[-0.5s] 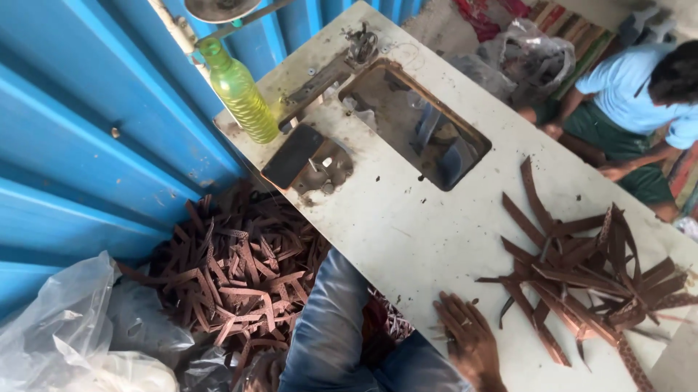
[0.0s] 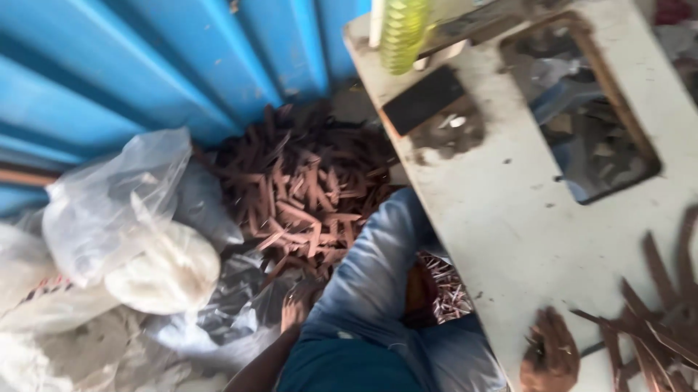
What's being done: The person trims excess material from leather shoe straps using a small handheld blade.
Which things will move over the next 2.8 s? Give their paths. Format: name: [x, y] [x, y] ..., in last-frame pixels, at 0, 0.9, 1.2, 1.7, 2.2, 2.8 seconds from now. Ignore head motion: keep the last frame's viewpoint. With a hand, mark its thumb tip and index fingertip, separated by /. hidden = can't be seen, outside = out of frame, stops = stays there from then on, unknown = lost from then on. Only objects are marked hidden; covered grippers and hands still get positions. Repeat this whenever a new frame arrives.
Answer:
brown leather shoe strap: [611, 329] [611, 329] [550, 286] [501, 280] [533, 312] [523, 300]
small dark-handled trimming blade: [536, 346] [538, 356] [501, 344] [485, 337] [484, 330] [488, 320]
left hand: [302, 298]/[301, 295] [354, 233]/[360, 230] [465, 274]/[469, 255] [451, 268]/[458, 263] [476, 298]/[486, 295] [479, 290]/[488, 281]
right hand: [541, 332]/[538, 313] [524, 338]/[551, 341] [484, 328]/[512, 321] [489, 338]/[502, 321] [469, 328]/[453, 321] [469, 317]/[463, 321]

